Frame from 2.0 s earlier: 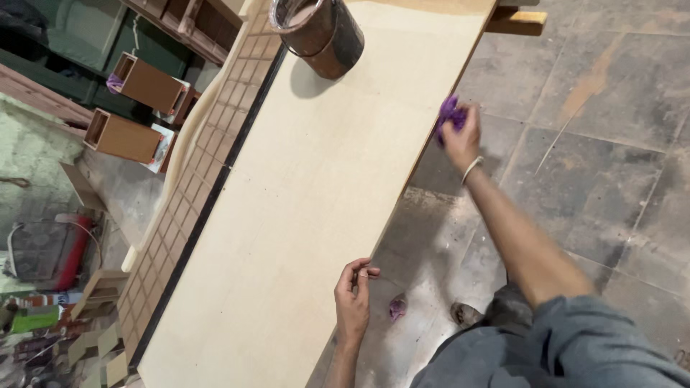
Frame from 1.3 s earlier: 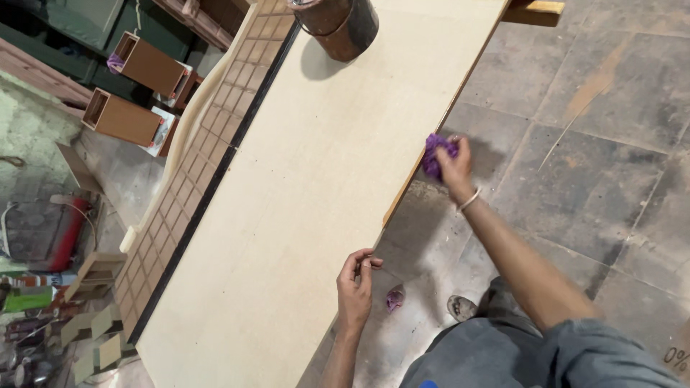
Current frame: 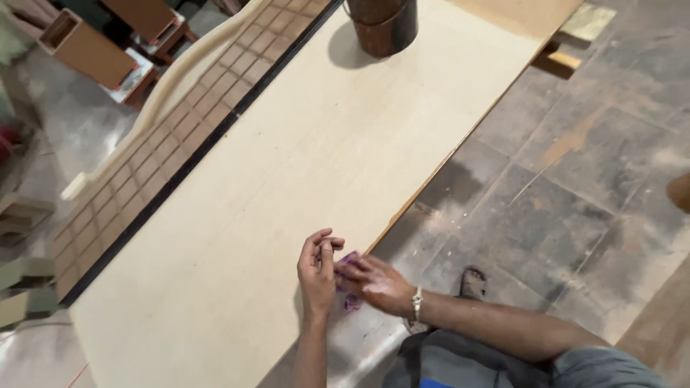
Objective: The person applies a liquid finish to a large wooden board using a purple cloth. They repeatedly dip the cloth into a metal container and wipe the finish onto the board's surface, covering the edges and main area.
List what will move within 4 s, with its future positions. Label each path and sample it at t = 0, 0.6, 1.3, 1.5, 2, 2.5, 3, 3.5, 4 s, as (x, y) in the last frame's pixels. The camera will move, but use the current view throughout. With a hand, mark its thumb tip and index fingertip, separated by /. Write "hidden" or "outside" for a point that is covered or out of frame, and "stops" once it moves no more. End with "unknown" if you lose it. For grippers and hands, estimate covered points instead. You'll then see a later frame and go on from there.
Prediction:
purple cloth: (346, 267) outside outside outside outside (364, 242) (390, 227) (396, 228) (253, 372)
left hand: (326, 239)/(330, 228) (389, 144)/(393, 140) (403, 119)/(390, 104) (405, 115)/(392, 101) (366, 164)/(359, 152) (269, 308)/(266, 294) (258, 378)/(260, 360) outside outside
right hand: (348, 283)/(341, 268) (569, 12)/outside outside outside outside (365, 232)/(364, 226) (395, 224)/(401, 213) (398, 223)/(409, 216) (249, 372)/(261, 358)

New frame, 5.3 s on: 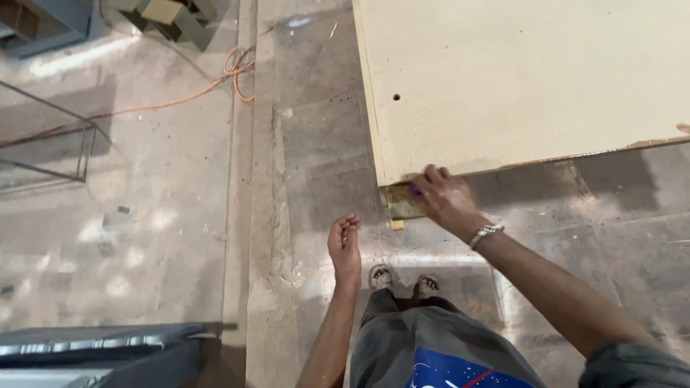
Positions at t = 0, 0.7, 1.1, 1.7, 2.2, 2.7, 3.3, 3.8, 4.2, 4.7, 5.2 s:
purple cloth: (415, 189) (383, 213) (581, 202) (536, 202) (586, 196) (560, 212) (620, 173) (426, 201) (626, 158) outside outside
left hand: (352, 226)/(354, 218) (352, 225)/(351, 215) (381, 218)/(383, 209) (387, 201)/(394, 194) (397, 200)/(404, 195) (502, 203)/(509, 198) (424, 223)/(425, 215) (397, 244)/(394, 231) (463, 206)/(466, 193) outside outside
right hand: (418, 196)/(417, 182) (395, 218)/(390, 201) (573, 208)/(595, 202) (533, 203)/(552, 201) (589, 193)/(609, 194) (561, 209)/(574, 209) (617, 189)/(603, 173) (429, 232)/(416, 208) (639, 178)/(630, 151) outside outside

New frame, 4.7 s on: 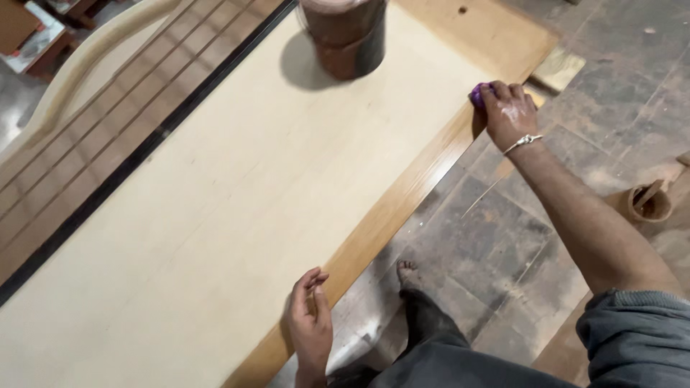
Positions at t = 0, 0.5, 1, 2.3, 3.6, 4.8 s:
purple cloth: (481, 96) (500, 85) (430, 176) (98, 267) (31, 358) outside
brown-stained metal can: (345, 34) (345, 34) (355, 20) (191, 230) (160, 265) (160, 265)
left hand: (319, 286)/(318, 269) (345, 166)/(341, 158) outside/(322, 6) (114, 275)/(83, 243) outside outside
right hand: (491, 106)/(484, 89) (499, 101)/(491, 87) (444, 174)/(422, 148) (108, 256)/(105, 251) (28, 356)/(10, 334) outside

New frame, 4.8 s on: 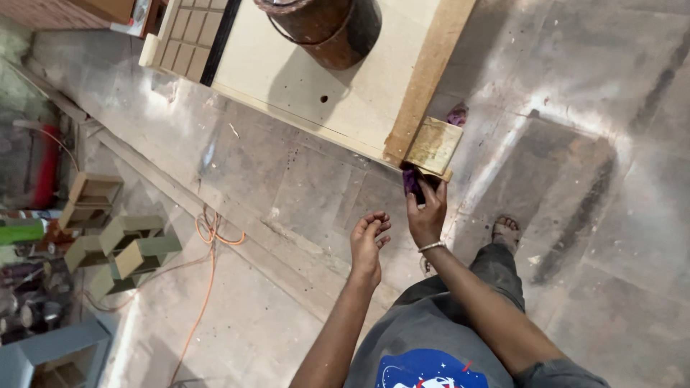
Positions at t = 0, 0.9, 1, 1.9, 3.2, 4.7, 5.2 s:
purple cloth: (412, 182) (431, 184) (425, 183) (447, 163) (516, 156) (439, 198) (479, 151)
left hand: (377, 221)/(381, 215) (385, 216)/(391, 211) (385, 217)/(390, 212) (413, 218)/(419, 214) (438, 207)/(444, 199) (388, 238)/(395, 232) (396, 228)/(403, 221)
right hand: (410, 191)/(420, 176) (428, 187)/(437, 179) (436, 172)/(436, 171) (451, 163)/(443, 158) (531, 153)/(510, 139) (444, 197)/(454, 196) (482, 158)/(479, 136)

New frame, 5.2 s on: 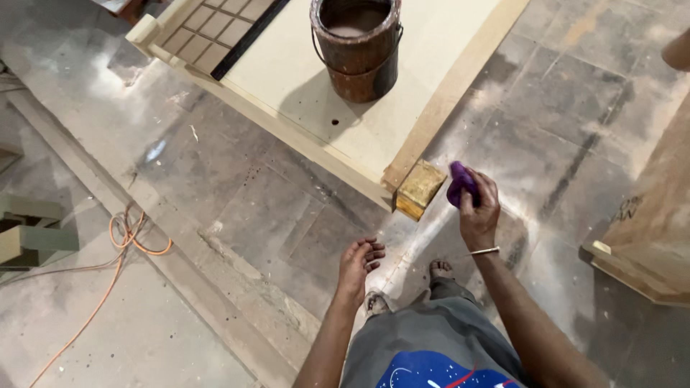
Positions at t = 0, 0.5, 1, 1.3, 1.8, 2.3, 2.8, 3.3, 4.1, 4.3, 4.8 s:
purple cloth: (461, 184) (432, 130) (350, 151) (320, 190) (326, 180) (326, 84) (340, 64) (351, 48) (283, 125) (241, 120) (218, 134)
brown-stained metal can: (357, 47) (357, 47) (357, 47) (357, 47) (357, 47) (306, 96) (302, 75) (330, 57) (282, 68) stops
left hand: (366, 245)/(373, 240) (379, 217)/(383, 210) (362, 220)/(365, 211) (326, 234)/(329, 226) (281, 222)/(286, 217) (285, 130)/(266, 107) (282, 108)/(268, 75) (322, 92)/(306, 51) (193, 119)/(201, 116) (172, 108)/(182, 105) (134, 97)/(144, 95)
right hand: (463, 190)/(464, 171) (444, 140)/(427, 127) (369, 154)/(349, 145) (334, 187)/(313, 190) (348, 192)/(321, 186) (335, 65)/(325, 68) (312, 74)/(312, 61) (354, 50)/(361, 36) (278, 129)/(291, 114) (232, 121)/(244, 119) (207, 152)/(218, 127)

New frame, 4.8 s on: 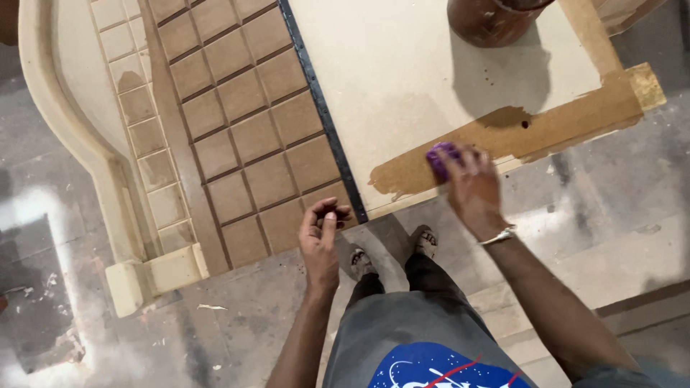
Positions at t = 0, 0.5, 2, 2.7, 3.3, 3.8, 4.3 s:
purple cloth: (442, 160) (392, 220) (419, 216) (573, 105) (473, 127) (446, 129) (322, 102)
left hand: (330, 213)/(335, 201) (329, 245)/(335, 234) (381, 240)/(387, 228) (399, 208)/(401, 197) (391, 205)/(393, 192) (390, 196)/(391, 185) (324, 214)/(324, 201)
right hand: (442, 191)/(436, 153) (406, 234)/(382, 216) (437, 226)/(413, 214) (583, 117)/(570, 104) (485, 141)/(470, 126) (450, 145)/(440, 133) (341, 114)/(319, 99)

